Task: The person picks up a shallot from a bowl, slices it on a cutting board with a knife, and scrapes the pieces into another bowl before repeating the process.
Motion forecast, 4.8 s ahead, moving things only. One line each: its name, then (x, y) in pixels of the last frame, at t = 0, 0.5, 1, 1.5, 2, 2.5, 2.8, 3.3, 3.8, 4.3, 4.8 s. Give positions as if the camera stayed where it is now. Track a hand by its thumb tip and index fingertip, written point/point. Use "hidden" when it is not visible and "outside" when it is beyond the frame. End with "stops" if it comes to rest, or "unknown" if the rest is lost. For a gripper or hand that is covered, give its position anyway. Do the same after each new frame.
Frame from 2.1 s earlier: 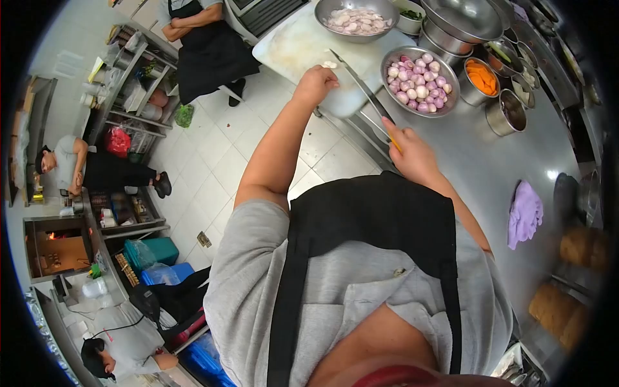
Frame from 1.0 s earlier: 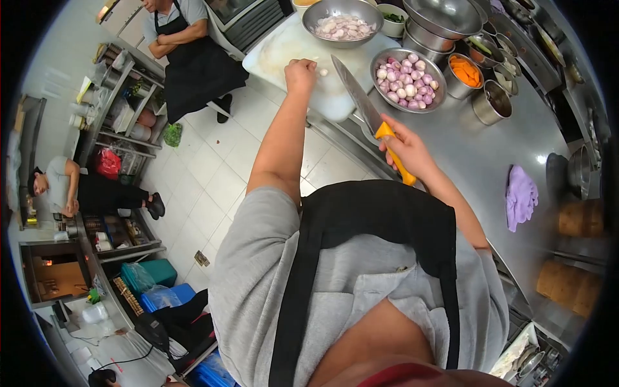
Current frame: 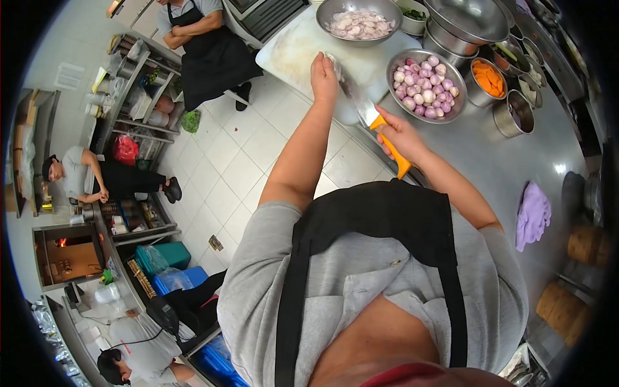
chef's knife with yellow handle: (368, 112) (367, 85) (447, 90) (430, 77) (469, 130) (497, 135) (494, 125) (399, 118) (384, 109) (371, 101) (372, 103)
peeled shallot: (336, 67) (338, 37) (359, 3) hidden hidden hidden hidden hidden hidden hidden hidden
peeled shallot: hidden hidden hidden hidden hidden hidden (412, 40) (331, 82) stops
left hand: (325, 56)/(322, 51) (341, 20)/(335, 5) outside (386, 35)/(408, 35) (356, 11)/(360, 6) (434, 63)/(442, 53) (418, 45)/(414, 30) (336, 77)/(327, 76) stops
right hand: (383, 127)/(377, 106) (385, 101)/(374, 77) (457, 130)/(461, 97) (432, 109)/(425, 81) (468, 172)/(478, 144) (499, 164)/(497, 153) (498, 159)/(496, 142) (411, 133)/(406, 108) (408, 135)/(390, 106) (392, 123)/(375, 97) (394, 126)/(376, 99)

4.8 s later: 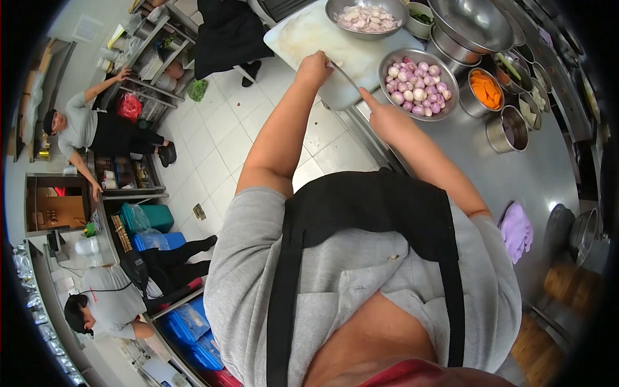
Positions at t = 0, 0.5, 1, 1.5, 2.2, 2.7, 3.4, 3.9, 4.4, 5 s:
chef's knife with yellow handle: (360, 91) (361, 94) (362, 96) (364, 98) (362, 98) (362, 99) (366, 99) (363, 97) (361, 101) (371, 106)
left hand: (330, 66)/(325, 60) (331, 67)/(325, 62) (331, 67)/(325, 63) (330, 67)/(323, 61) (329, 67)/(324, 61) (327, 65)/(322, 60) (328, 63)/(322, 61) (327, 64)/(322, 60) (318, 63)/(316, 60) (321, 62)/(317, 61)
right hand: (378, 116)/(365, 88) (377, 119)/(364, 90) (377, 117)/(366, 88) (379, 124)/(369, 91) (378, 123)/(367, 93) (377, 123)/(365, 92) (382, 128)/(371, 96) (380, 126)/(370, 94) (381, 128)/(371, 98) (384, 128)/(379, 99)

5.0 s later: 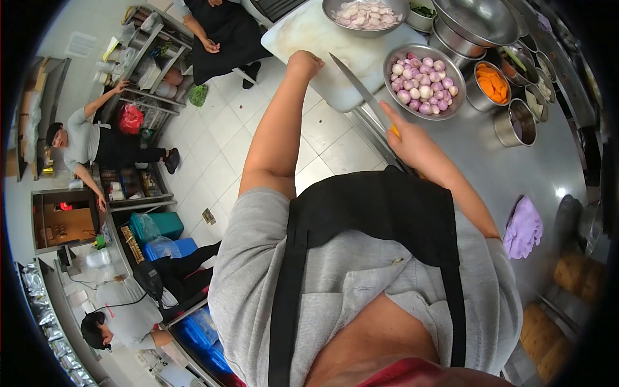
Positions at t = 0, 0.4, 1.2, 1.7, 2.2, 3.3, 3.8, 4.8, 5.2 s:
chef's knife with yellow handle: (377, 108) (367, 105) (366, 100) (367, 101) (362, 99) (370, 104) (368, 105) (371, 105) (374, 106)
right hand: (392, 131)/(386, 100) (380, 124)/(372, 95) (379, 118)/(370, 88) (382, 126)/(373, 95) (373, 114)/(363, 84) (386, 128)/(378, 97) (385, 128)/(375, 96) (388, 124)/(374, 94) (386, 122)/(381, 93)

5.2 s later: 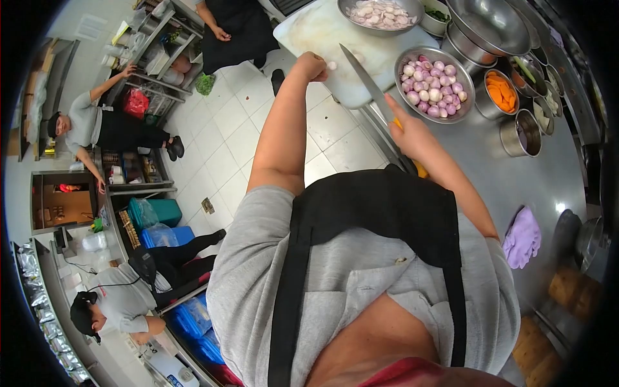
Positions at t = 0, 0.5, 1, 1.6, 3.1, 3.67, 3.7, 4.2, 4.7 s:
chef's knife with yellow handle: (383, 104) (373, 109) (372, 107) (365, 100) (382, 106) (382, 106) (381, 106) (376, 102) (395, 126)
peeled shallot: (331, 66) (332, 66) (332, 66) (331, 66) (344, 59) (344, 60) (345, 60) (342, 59) (352, 57)
left hand: (331, 63)/(326, 64) (334, 68)/(322, 70) (337, 64)/(322, 68) (335, 66)/(323, 69) (344, 59)/(330, 58) (346, 61)/(325, 62) (346, 61)/(325, 62) (346, 60)/(324, 62) (342, 54)/(329, 58)
right hand: (394, 121)/(391, 92) (384, 117)/(380, 98) (381, 115)/(376, 94) (372, 106)/(365, 85) (390, 114)/(387, 94) (390, 115)/(387, 95) (390, 115)/(387, 94) (383, 107)/(378, 88) (409, 146)/(399, 116)

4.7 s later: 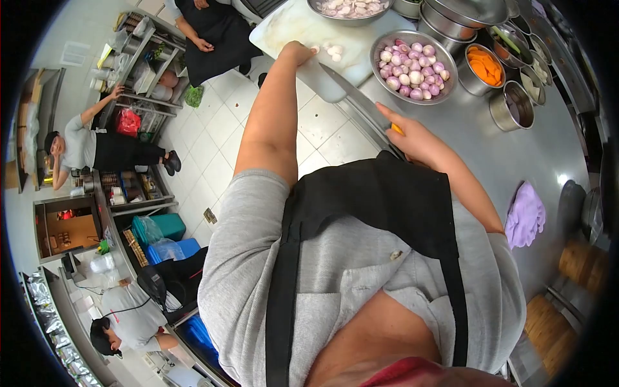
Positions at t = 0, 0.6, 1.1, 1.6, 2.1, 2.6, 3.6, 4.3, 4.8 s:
chef's knife with yellow handle: (375, 114) (362, 93) (344, 79) (450, 100) (459, 98) (463, 92) (475, 120) (389, 100) (377, 95)
peeled shallot: (329, 51) (331, 49) (322, 25) outside hidden hidden hidden hidden hidden
left hand: (319, 49)/(306, 55) (324, 40)/(313, 32) (320, 17)/(313, 6) outside (421, 38)/(447, 39) outside (404, 43)/(413, 42) (335, 56)/(331, 55) (332, 57)/(326, 54)
right hand: (393, 132)/(379, 103) (367, 98)/(367, 78) (348, 88)/(346, 63) (456, 125)/(457, 89) (465, 133)/(463, 106) (469, 129)/(469, 101) (478, 154)/(483, 130) (400, 118)/(393, 90) (393, 120)/(384, 93)

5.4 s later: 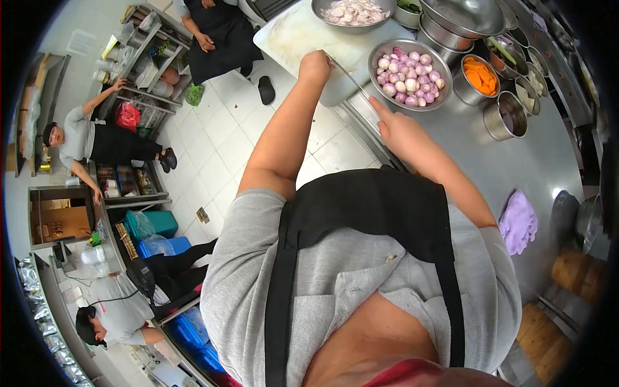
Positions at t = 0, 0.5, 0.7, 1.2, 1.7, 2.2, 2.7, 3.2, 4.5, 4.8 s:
left hand: (332, 64)/(326, 60) (331, 63)/(326, 61) (331, 63)/(325, 61) (332, 64)/(326, 62) (328, 62)/(323, 62) (330, 65)/(324, 63) (334, 65)/(325, 56) (332, 59)/(324, 57) (319, 60)/(312, 52) (324, 59)/(316, 53)
right hand: (384, 123)/(375, 95) (386, 128)/(377, 100) (381, 124)/(372, 98) (380, 124)/(371, 96) (381, 123)/(370, 96) (382, 122)/(374, 95) (384, 122)/(377, 96) (379, 119)/(375, 93) (372, 116)/(364, 91) (374, 107)/(362, 83)

